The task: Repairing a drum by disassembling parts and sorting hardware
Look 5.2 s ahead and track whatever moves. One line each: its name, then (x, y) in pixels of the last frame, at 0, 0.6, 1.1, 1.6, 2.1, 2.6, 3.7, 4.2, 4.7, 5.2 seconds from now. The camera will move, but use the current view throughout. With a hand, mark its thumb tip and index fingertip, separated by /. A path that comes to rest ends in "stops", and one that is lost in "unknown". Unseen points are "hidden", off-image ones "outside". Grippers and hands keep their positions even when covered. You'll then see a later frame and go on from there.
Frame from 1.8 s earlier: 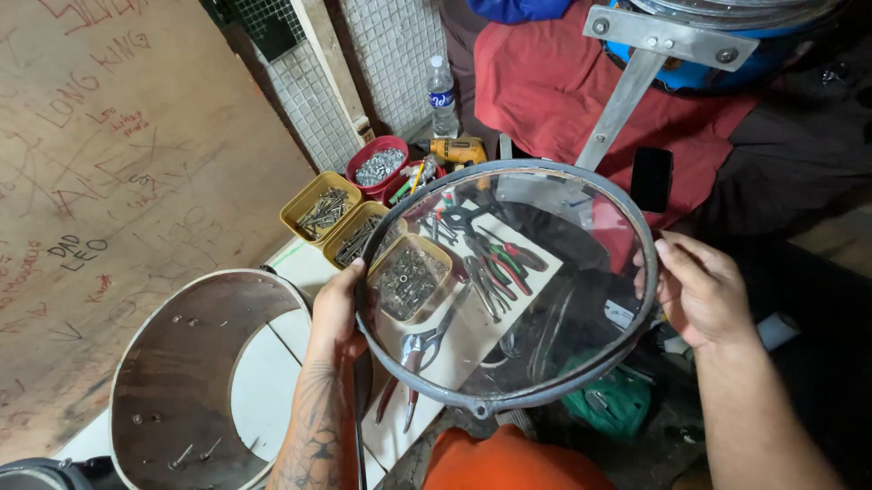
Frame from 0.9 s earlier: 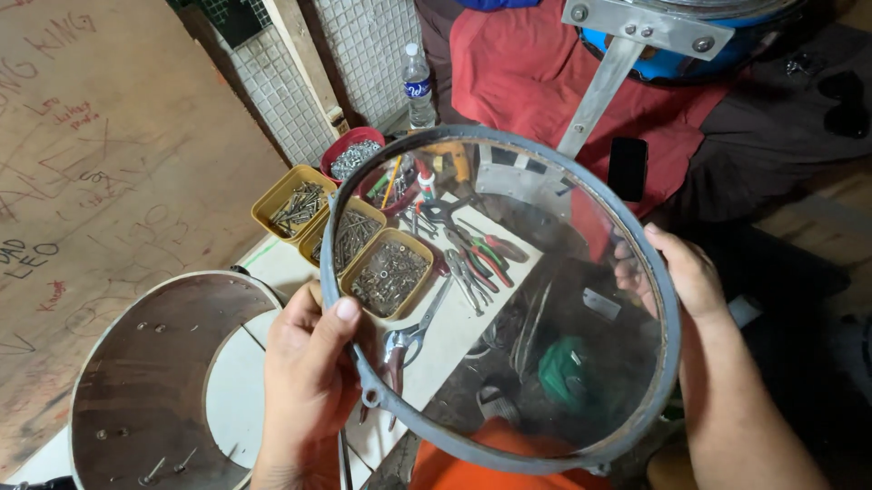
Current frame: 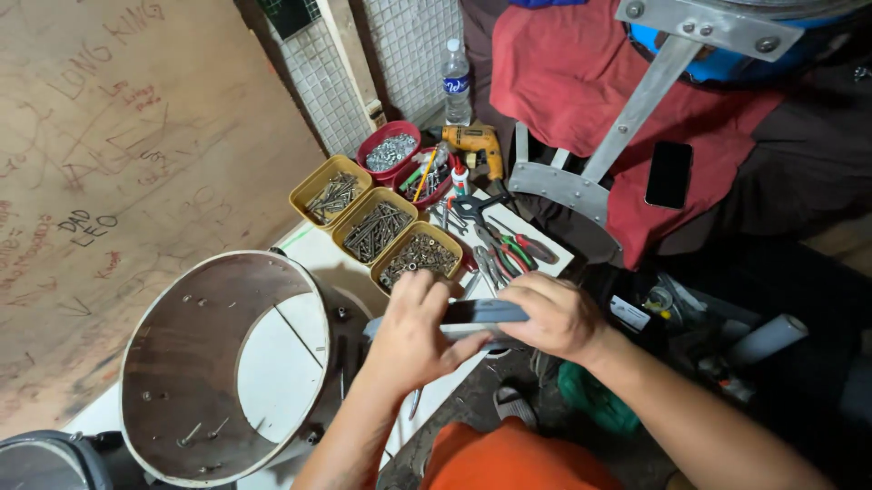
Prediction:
clear drumhead with gray hoop: (470, 316) (478, 317) (483, 320) (487, 323) (496, 267) (571, 307) (472, 320) (500, 270) (524, 302) (516, 303)
left hand: (484, 335)/(455, 300) (503, 326)/(456, 314) (502, 331)/(461, 317) (497, 339)/(465, 317) (363, 236)/(353, 259) (391, 244)/(394, 267) (399, 303)/(383, 310) (477, 304)/(451, 316) (440, 398)/(417, 337) (445, 396)/(405, 357)
right hand: (490, 309)/(495, 296) (511, 293)/(515, 293) (516, 285)/(519, 298) (518, 288)/(522, 294) (591, 312)/(574, 294) (748, 363)/(668, 314) (556, 329)/(570, 303) (556, 289)/(573, 259) (583, 291)/(581, 264) (567, 293)/(568, 267)

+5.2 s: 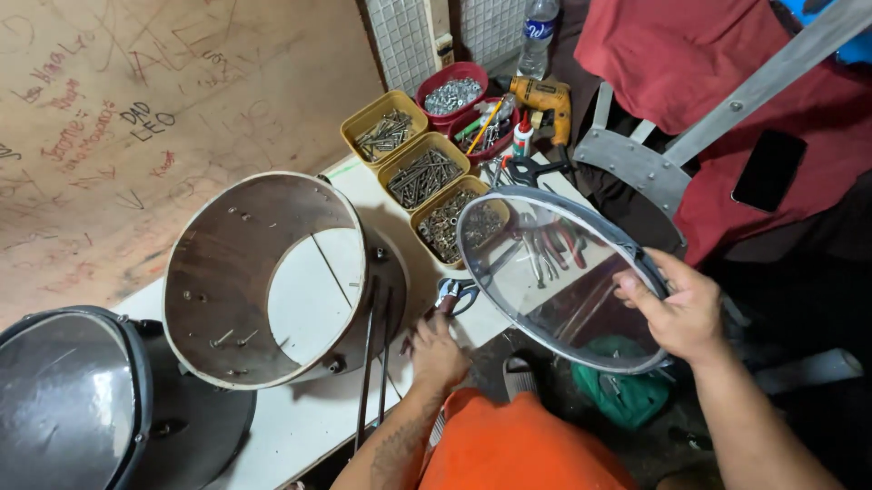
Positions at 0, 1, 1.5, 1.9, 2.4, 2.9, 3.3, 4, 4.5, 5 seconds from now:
clear drumhead with gray hoop: (565, 279) (567, 265) (566, 273) (563, 274) (554, 275) (553, 279) (552, 276) (545, 250) (540, 262) (532, 272)
dark red-handled cutting pliers: (439, 313) (454, 295) (495, 287) (487, 293) (471, 294) (471, 301) (496, 304) (458, 313) (470, 321) (432, 317)
left hand: (467, 355)/(434, 310) (469, 338)/(483, 326) (483, 352)/(513, 320) (466, 353)/(497, 326) (437, 346)/(480, 328) (448, 355)/(472, 351) (470, 367)/(495, 358) (453, 363)/(478, 326) (480, 363)/(491, 344) (474, 327)/(460, 335)
right hand: (626, 279)/(632, 252) (619, 258)/(631, 236) (616, 271)/(621, 252) (616, 274)/(619, 252) (605, 280)/(613, 259) (603, 285)/(611, 263) (569, 283)/(576, 241) (640, 248)/(628, 256) (641, 269)/(636, 263) (625, 293)/(624, 275)

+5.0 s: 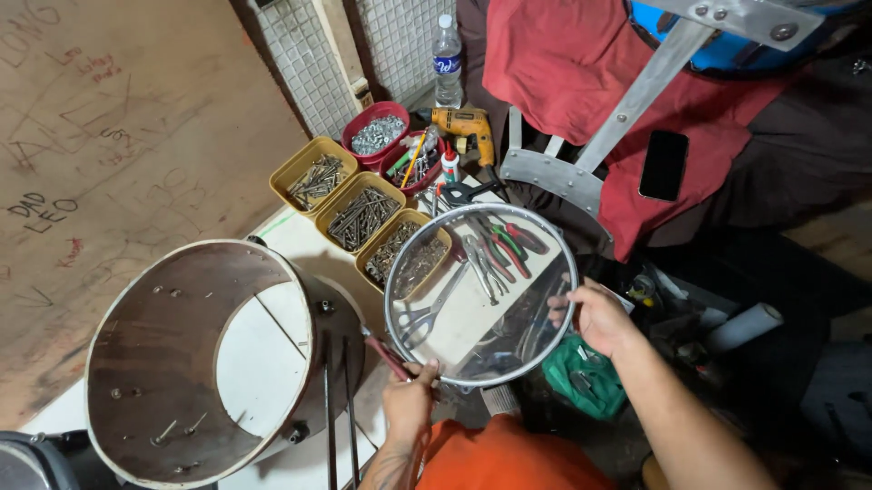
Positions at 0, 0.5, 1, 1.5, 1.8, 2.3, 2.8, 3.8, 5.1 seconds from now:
clear drumhead with gray hoop: (480, 294) (493, 243) (511, 186) (565, 124) (581, 120) (581, 123) (578, 126) (575, 131) (589, 139)
dark red-handled cutting pliers: (391, 358) (351, 285) (292, 258) (491, 361) (494, 355) (486, 349) (477, 345) (494, 356) (491, 374)
left hand: (434, 360)/(421, 372) (396, 311)/(387, 309) (351, 284)/(333, 262) (492, 431)/(498, 337) (494, 425)/(507, 342) (494, 422)/(501, 333) (474, 403)/(490, 333) (497, 425)/(516, 348) (493, 436)/(518, 389)
right hand: (569, 297)/(564, 280) (636, 246)/(597, 243) (641, 191)/(610, 217) (701, 200)/(659, 207) (720, 204)/(666, 211) (716, 204)/(685, 233) (710, 208)/(681, 235) (709, 220)/(683, 240) (716, 253)/(683, 268)

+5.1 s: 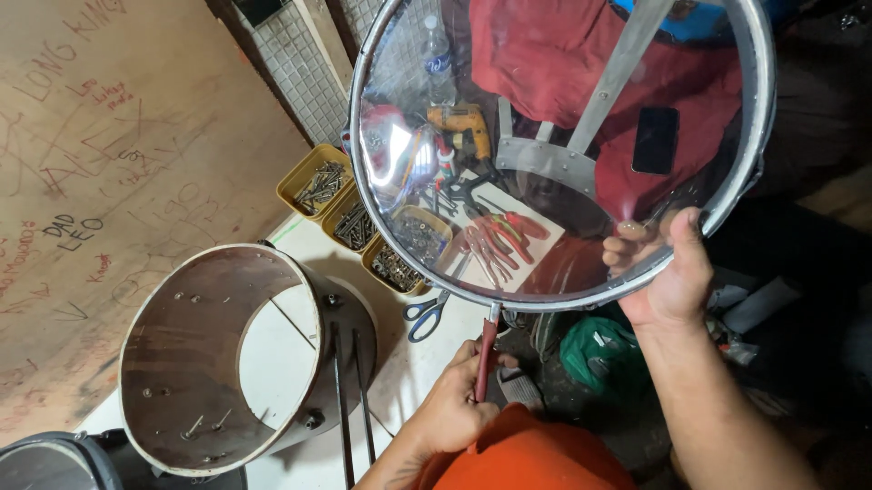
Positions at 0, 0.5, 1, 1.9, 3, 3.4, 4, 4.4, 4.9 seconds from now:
clear drumhead with gray hoop: (561, 116) (573, 106) (574, 112) (575, 115) (502, 321) (509, 317) (519, 300) (538, 278) (529, 262)
dark red-handled cutting pliers: (488, 351) (485, 354) (484, 353) (478, 348) (302, 253) (304, 260) (306, 275) (288, 286) (325, 300)
left hand: (492, 409)/(514, 363) (490, 406)/(511, 350) (481, 410)/(502, 387) (473, 404)/(459, 403) (305, 272)/(348, 265) (308, 287)/(350, 268) (348, 298)/(354, 280) (349, 310)/(347, 288) (402, 317)/(375, 286)
right hand: (692, 214)/(664, 233) (709, 217)/(679, 244) (700, 225)/(674, 253) (694, 221)/(667, 250) (589, 363)/(645, 371) (583, 367)/(635, 369) (608, 348)/(639, 345) (656, 322)/(783, 245) (730, 247)/(679, 227)

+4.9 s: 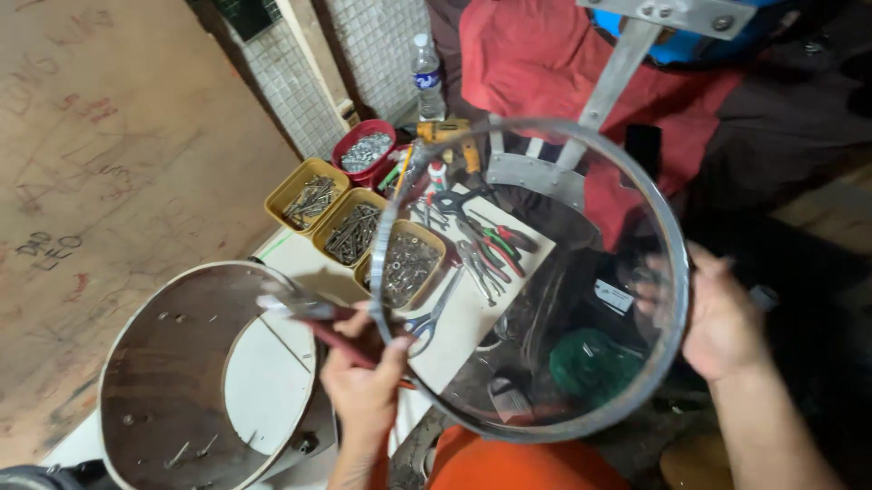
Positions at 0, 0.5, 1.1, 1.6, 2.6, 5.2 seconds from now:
clear drumhead with gray hoop: (529, 279) (623, 294) (616, 281) (436, 289) (222, 383) (199, 378)
dark red-handled cutting pliers: (324, 321) (437, 329) (424, 315) (408, 325) stops
yellow tub of long silver bolts: (308, 196) (308, 196) (308, 196) (308, 196) (308, 196) (312, 162)
left hand: (403, 337)/(374, 305) (442, 365)/(441, 361) (439, 331)/(416, 320) (309, 347)/(296, 332) (102, 438)/(94, 432) (290, 204)/(289, 213)
right hand: (722, 263)/(670, 243) (728, 297)/(748, 272) (700, 277)/(708, 267) (546, 254)/(545, 236) (329, 337)/(343, 303) (534, 273)/(545, 287)

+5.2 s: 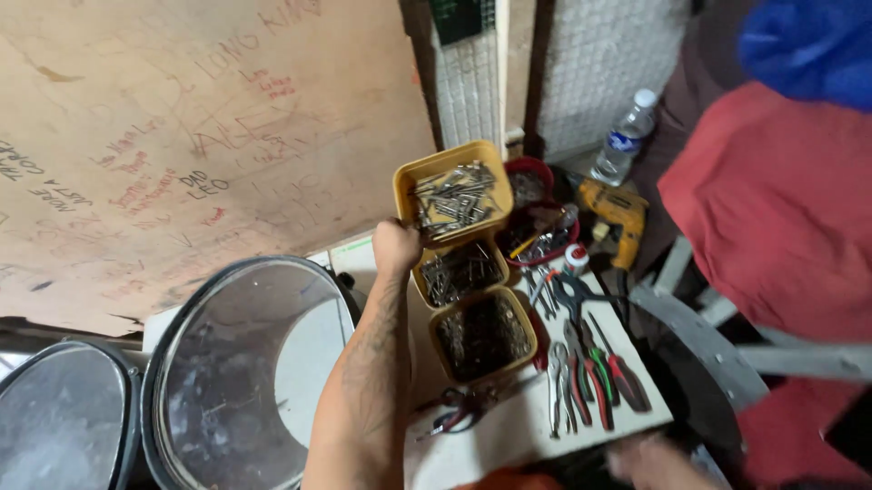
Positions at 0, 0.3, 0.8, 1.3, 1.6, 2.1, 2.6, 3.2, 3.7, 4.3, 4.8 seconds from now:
yellow tub of long silver bolts: (454, 193) (529, 301) outside outside outside outside outside outside outside outside outside
left hand: (412, 228)/(408, 232) (460, 294)/(458, 298) (469, 426)/(461, 405) (541, 477)/(554, 453) (542, 444)/(544, 426) (508, 469)/(512, 451) outside/(494, 471) outside outside outside outside
right hand: (631, 456)/(634, 479) (641, 358)/(602, 346) outside outside outside/(595, 487) outside/(557, 479) outside outside outside outside outside

